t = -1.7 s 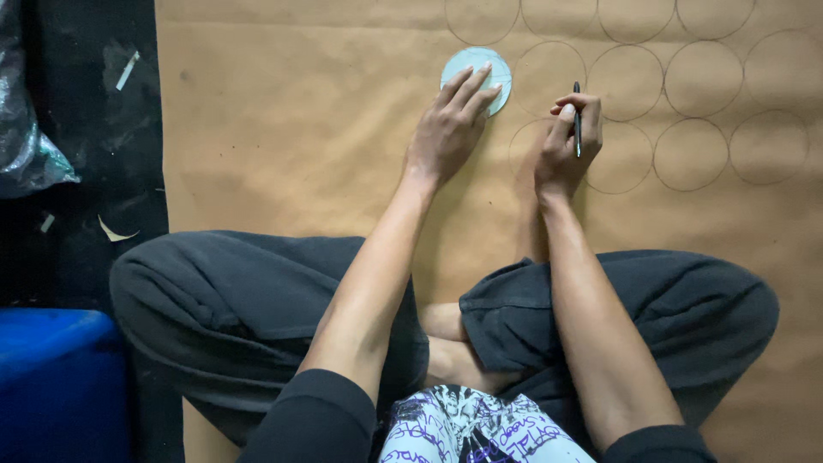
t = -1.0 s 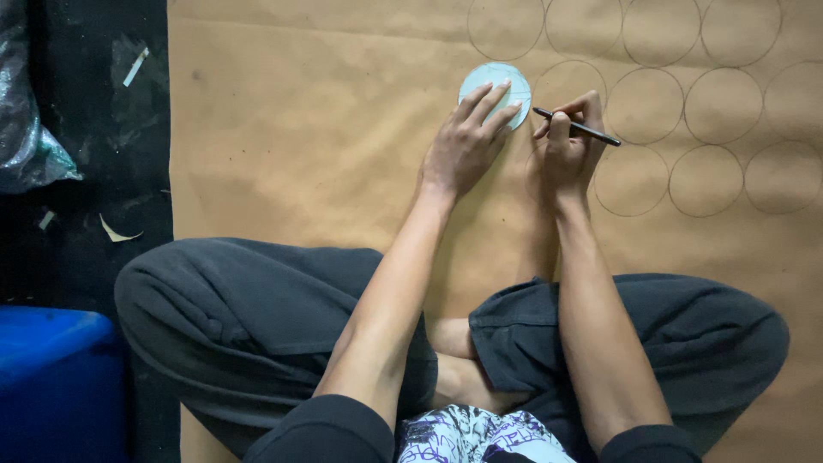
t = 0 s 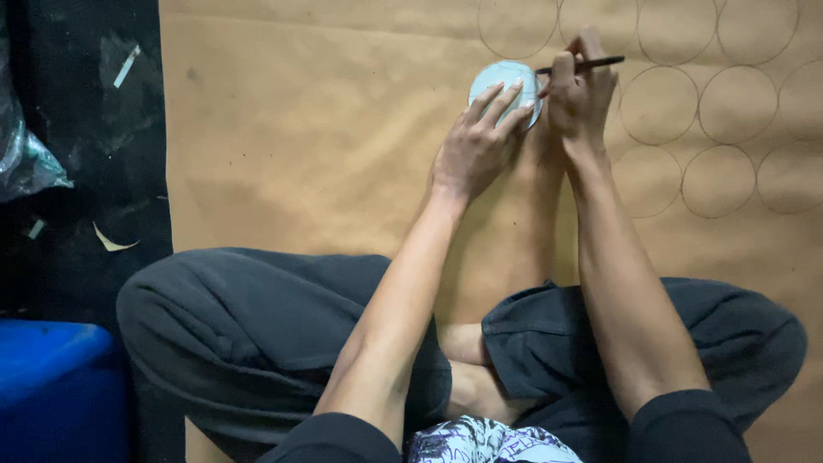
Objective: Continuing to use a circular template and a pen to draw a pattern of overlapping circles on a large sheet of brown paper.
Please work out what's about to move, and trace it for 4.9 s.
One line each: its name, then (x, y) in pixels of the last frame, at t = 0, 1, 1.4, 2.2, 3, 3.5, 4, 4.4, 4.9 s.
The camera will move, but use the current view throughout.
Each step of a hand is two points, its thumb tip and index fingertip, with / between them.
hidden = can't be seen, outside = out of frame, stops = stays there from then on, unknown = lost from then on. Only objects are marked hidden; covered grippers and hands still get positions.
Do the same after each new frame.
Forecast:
light blue circular template: (504, 95) (511, 95) (513, 97) (516, 98) (511, 97) (502, 98) (512, 77) (507, 96) (497, 180)
black pen: (581, 64) (577, 41) (590, 82) (512, 150) (585, 61) (510, 35) (452, 94) (533, 125) (659, 175)
left hand: (522, 131)/(534, 113) (528, 133)/(536, 114) (522, 138)/(536, 118) (529, 123)/(527, 101) (520, 113)/(538, 98) (537, 135)/(545, 123) (529, 147)/(527, 130) (521, 136)/(536, 122) (502, 229)/(514, 211)
right hand: (566, 62)/(564, 72) (561, 49)/(560, 60) (574, 86)/(572, 94) (483, 144)/(491, 139) (561, 72)/(562, 84) (488, 48)/(491, 56) (455, 125)/(478, 125) (550, 85)/(557, 82) (633, 179)/(627, 177)

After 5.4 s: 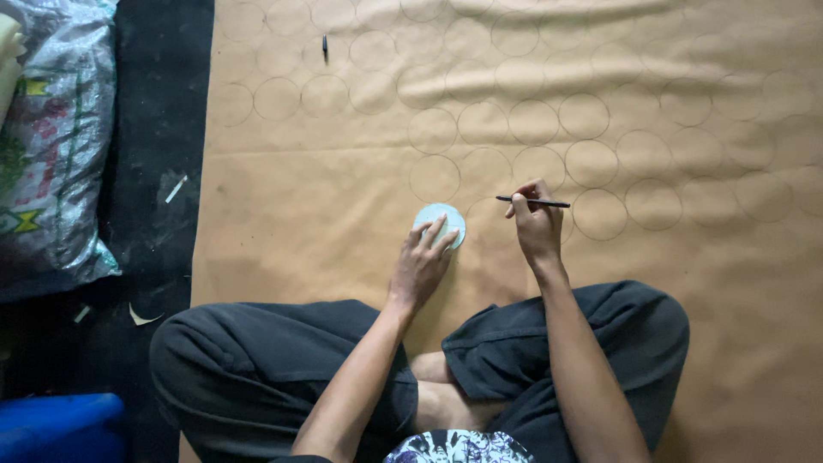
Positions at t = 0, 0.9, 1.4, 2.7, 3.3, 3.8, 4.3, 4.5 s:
black pen: (534, 202) (509, 212) (498, 217) (464, 193) (415, 204) (419, 198) (462, 189) (477, 203)
right hand: (518, 204)/(515, 204) (496, 219)/(492, 216) (485, 227)/(486, 231) (453, 204)/(459, 209) (411, 219)/(414, 218) (407, 214)/(412, 215) (453, 202)/(457, 205) (464, 216)/(470, 220)

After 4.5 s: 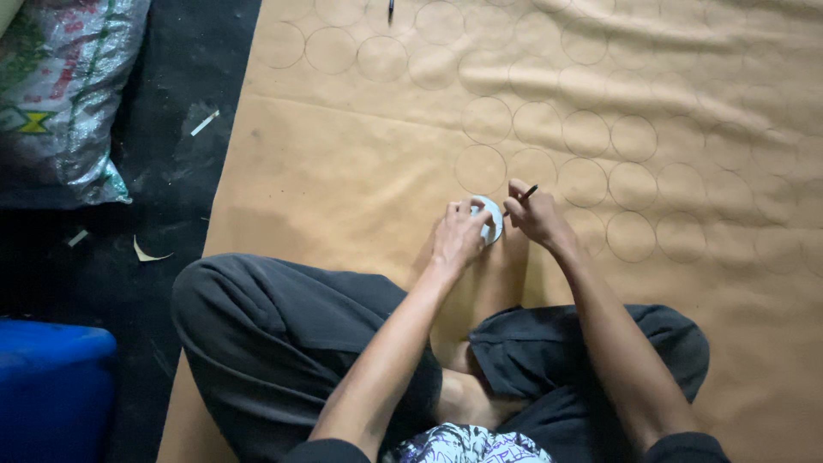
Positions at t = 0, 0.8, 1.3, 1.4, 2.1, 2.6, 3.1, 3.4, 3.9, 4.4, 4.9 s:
light blue circular template: (480, 220) (486, 220) (485, 221) (478, 220) (428, 130) (431, 113) stops
black pen: (522, 199) (487, 245) (464, 275) (473, 286) (484, 262) (482, 257) (490, 266) (495, 301) (480, 309) (499, 267) (475, 229)
left hand: (484, 245)/(492, 230) (483, 221)/(485, 217) (481, 235)/(485, 227) (476, 242)/(489, 217) (448, 162)/(452, 136) (453, 139)/(454, 118) (430, 224)/(422, 187) (442, 276)/(435, 237) (426, 249)/(431, 219) (453, 181)/(448, 157) (446, 150)/(435, 121)
right hand: (507, 210)/(511, 215) (459, 255)/(460, 246) (454, 272)/(456, 269) (461, 292)/(458, 280) (467, 268)/(459, 268) (466, 265)/(459, 266) (478, 270)/(465, 262) (481, 305)/(469, 293) (475, 308)/(458, 291) (492, 257)/(480, 243) (460, 237)/(457, 233)

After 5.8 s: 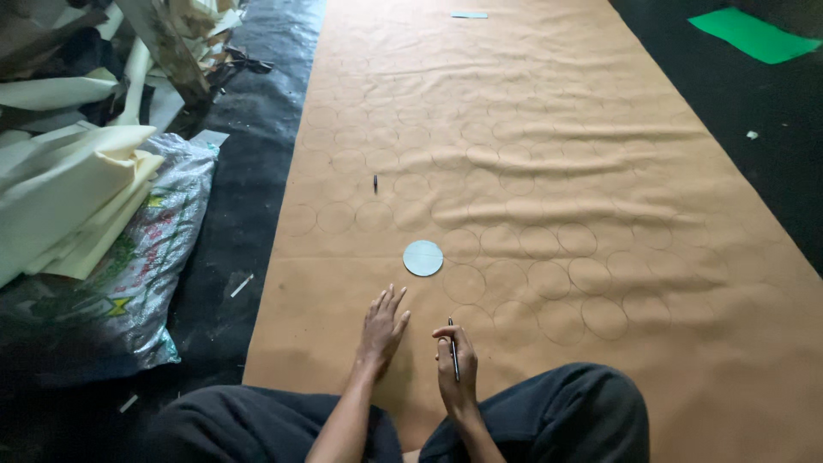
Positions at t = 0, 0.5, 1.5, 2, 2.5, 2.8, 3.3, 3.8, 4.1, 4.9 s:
black pen: (454, 350) (461, 343) (473, 333) (477, 248) (465, 253) (463, 250) (462, 248) (453, 229) (443, 221) (456, 226)
left hand: (410, 319)/(406, 293) (435, 284)/(440, 265) (435, 266)/(432, 253) (437, 263)/(434, 253) (435, 261)/(434, 251) (435, 261)/(434, 250) (435, 259)/(433, 250) (435, 261)/(434, 251) (436, 269)/(434, 252) (436, 262)/(434, 252)
right hand: (446, 349)/(435, 345) (454, 337)/(441, 339) (470, 315)/(454, 311) (463, 244)/(458, 242) (453, 253)/(454, 257) (453, 251)/(454, 255) (451, 248)/(452, 254) (445, 230)/(448, 236) (432, 225)/(435, 230) (445, 236)/(451, 237)

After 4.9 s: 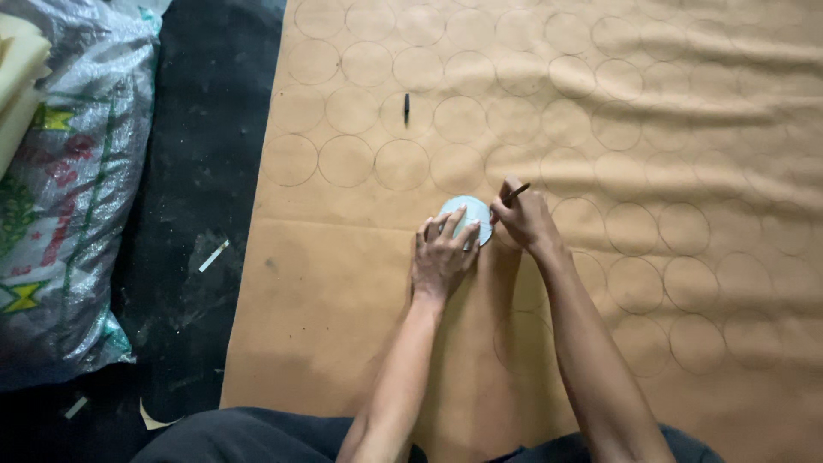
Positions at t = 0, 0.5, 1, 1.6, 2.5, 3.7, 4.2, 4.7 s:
light blue circular template: (465, 223) (471, 223) (472, 220) (466, 221) (469, 221) (458, 221) (462, 220) (461, 285)
black pen: (512, 195) (515, 241) (483, 257) (498, 241) (521, 217) (442, 192) (487, 202) (585, 316)
left hand: (478, 249)/(478, 234) (482, 245)/(476, 226) (472, 199)/(473, 203) (475, 205)/(471, 202) (472, 233)/(480, 225) (486, 253)/(487, 232) (481, 251)/(489, 232) (468, 317)/(478, 298)
right hand: (495, 207)/(502, 210) (497, 239)/(504, 243) (465, 254)/(462, 254) (451, 238)/(449, 231) (489, 232)/(497, 234) (431, 210)/(434, 207) (464, 208)/(469, 217) (568, 302)/(563, 308)

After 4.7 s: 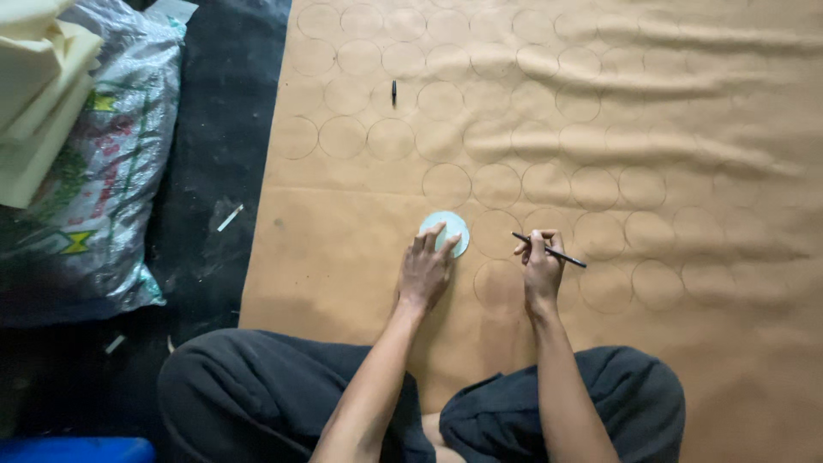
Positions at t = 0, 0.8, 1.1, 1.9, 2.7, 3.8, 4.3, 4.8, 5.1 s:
black pen: (549, 251) (553, 243) (546, 239) (505, 237) (490, 215) (488, 207) (467, 247) (463, 253) (489, 238)
left hand: (451, 262)/(459, 246) (457, 258)/(465, 242) (458, 257)/(464, 242) (459, 256)/(464, 241) (458, 257)/(460, 240) (458, 252)/(457, 239) (461, 206)/(458, 213) (454, 245)/(456, 222) (459, 260)/(453, 224)
right hand: (534, 240)/(530, 246) (540, 232)/(538, 236) (534, 227)/(536, 226) (490, 242)/(491, 240) (479, 221)/(482, 226) (474, 221)/(480, 226) (459, 264)/(461, 258) (450, 264)/(452, 259) (471, 247)/(477, 253)

